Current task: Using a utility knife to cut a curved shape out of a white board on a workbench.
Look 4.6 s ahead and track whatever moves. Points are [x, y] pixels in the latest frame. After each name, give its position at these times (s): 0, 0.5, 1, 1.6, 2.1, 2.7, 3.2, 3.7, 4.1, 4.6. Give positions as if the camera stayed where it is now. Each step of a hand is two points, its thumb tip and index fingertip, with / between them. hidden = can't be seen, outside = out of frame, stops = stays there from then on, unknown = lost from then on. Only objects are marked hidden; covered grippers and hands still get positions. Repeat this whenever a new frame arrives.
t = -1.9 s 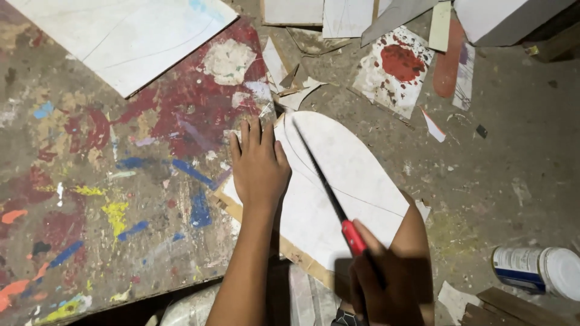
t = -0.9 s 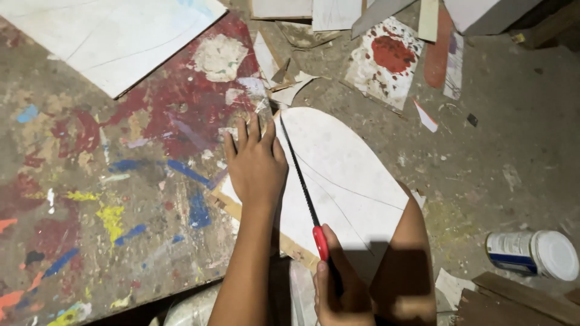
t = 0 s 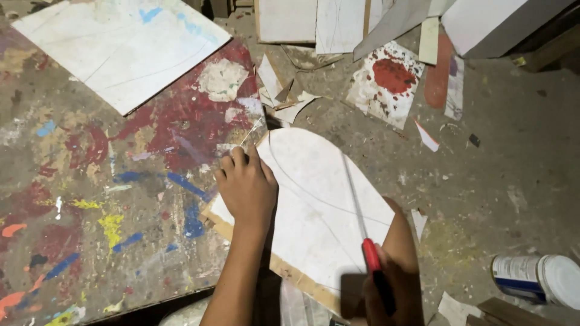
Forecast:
narrow saw with red and black handle: [366, 236] [324, 242] [315, 246] [315, 250] [313, 249] [317, 264] [310, 246] [316, 253] [313, 246] [311, 244]
white board with rounded end and pencil curves: [303, 213] [316, 214] [315, 209] stops
left hand: [258, 159]/[248, 153] [271, 169]/[265, 153] [273, 169]/[272, 144] stops
right hand: [373, 277]/[372, 249] [344, 288]/[330, 255] [328, 294]/[326, 256] [326, 292]/[320, 253] [322, 290]/[317, 254] [326, 311]/[330, 273] [319, 287]/[314, 249] [325, 297]/[324, 261] [323, 286]/[316, 250] [321, 285]/[316, 250]

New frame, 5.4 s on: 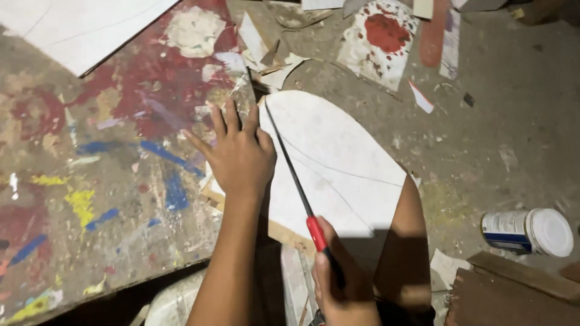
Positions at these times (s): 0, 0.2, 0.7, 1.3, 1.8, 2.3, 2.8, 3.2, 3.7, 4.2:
narrow saw with red and black handle: [309, 213] [312, 212] [305, 202] [304, 182] [312, 183] [313, 192] [321, 190] [369, 203] [411, 178] [321, 197]
left hand: [260, 132]/[256, 106] [260, 131]/[255, 105] [262, 131]/[257, 105] [263, 129]/[259, 104] [263, 131]/[263, 102] [265, 131]/[261, 102] [264, 132]/[261, 105] [235, 141]/[240, 83] [159, 179]/[167, 188] [254, 134]/[243, 106]
right hand: [321, 254]/[315, 218] [327, 254]/[319, 221] [319, 241]/[314, 206] [316, 219]/[308, 182] [332, 221]/[323, 185] [334, 227]/[315, 195] [344, 225]/[326, 193] [390, 242]/[369, 216] [416, 222]/[430, 181] [342, 233]/[324, 203]

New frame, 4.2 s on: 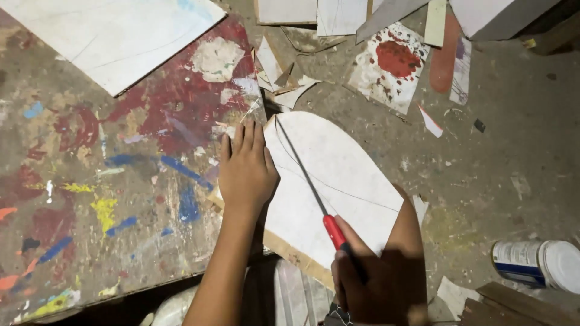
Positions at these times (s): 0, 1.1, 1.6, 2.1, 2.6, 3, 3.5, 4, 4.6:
narrow saw with red and black handle: [325, 213] [320, 223] [306, 216] [309, 214] [309, 214] [320, 227] [318, 224] [312, 219] [307, 199]
left hand: [267, 150]/[258, 124] [271, 150]/[268, 127] [270, 150]/[266, 126] [269, 151]/[269, 127] [270, 149]/[270, 126] [269, 152]/[270, 125] [265, 152]/[261, 127] [269, 152]/[268, 130] [270, 151]/[269, 127]
right hand: [343, 249]/[328, 219] [333, 264]/[331, 227] [315, 251]/[315, 217] [322, 254]/[320, 218] [321, 254]/[317, 217] [330, 258]/[324, 227] [328, 268]/[330, 229] [323, 256]/[324, 221] [320, 230]/[307, 198]

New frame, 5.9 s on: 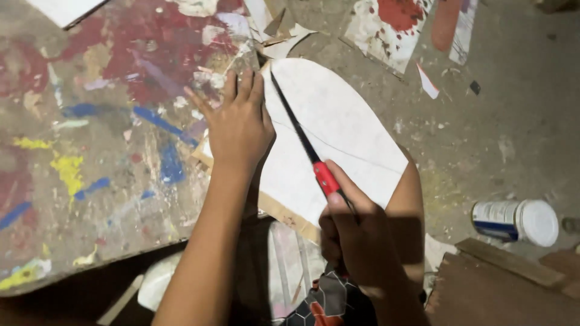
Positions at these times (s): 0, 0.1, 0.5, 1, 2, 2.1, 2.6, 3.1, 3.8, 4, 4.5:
narrow saw with red and black handle: [316, 161] [302, 143] [310, 160] [317, 159] [299, 121] [300, 125] [293, 113] [288, 109] [294, 116] stops
right hand: [330, 195]/[318, 160] [309, 162]/[304, 139] [321, 193]/[317, 158] [330, 194]/[323, 158] [309, 146]/[309, 119] [312, 151]/[309, 125] [298, 135]/[301, 113] [289, 124]/[293, 103] [298, 137]/[301, 115] [290, 130]/[293, 107] [295, 132]/[298, 111]

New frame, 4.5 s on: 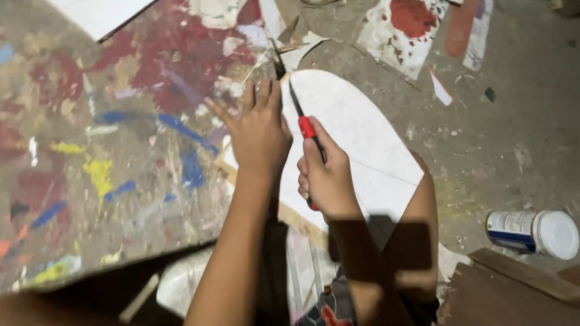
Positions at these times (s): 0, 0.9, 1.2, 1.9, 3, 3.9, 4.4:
narrow saw with red and black handle: [304, 123] [417, 103] [375, 166] [345, 199] [348, 179] [315, 115] [311, 122]
left hand: [277, 110]/[279, 81] [273, 113]/[266, 82] [274, 112]/[267, 84] [277, 115]/[275, 85] [280, 112]/[278, 86] stops
right hand: [308, 142]/[310, 121] [414, 136]/[424, 103] [392, 203]/[383, 172] [355, 240]/[352, 210] [371, 226]/[358, 189] [327, 134]/[320, 113] [320, 147]/[318, 122]

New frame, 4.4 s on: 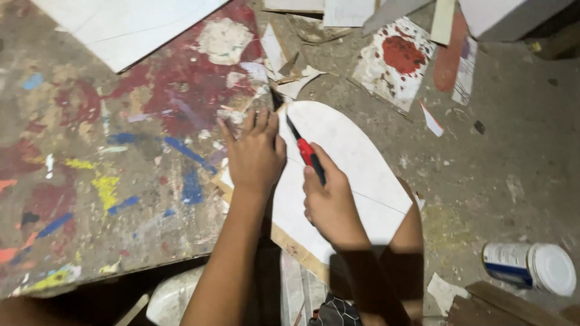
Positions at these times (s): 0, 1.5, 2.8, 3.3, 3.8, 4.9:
narrow saw with red and black handle: [303, 145] [315, 81] [353, 224] [324, 215] [347, 219] [315, 223]
white board with rounded end and pencil curves: [314, 189] [317, 187] [315, 203] [313, 197] [311, 198] [313, 190]
left hand: [278, 134]/[278, 112] [281, 135]/[283, 115] [280, 136]/[280, 123] stops
right hand: [309, 167]/[309, 145] [310, 97]/[313, 85] [367, 241]/[369, 253] [343, 291]/[341, 286] [360, 267]/[356, 224] [321, 273]/[321, 234]

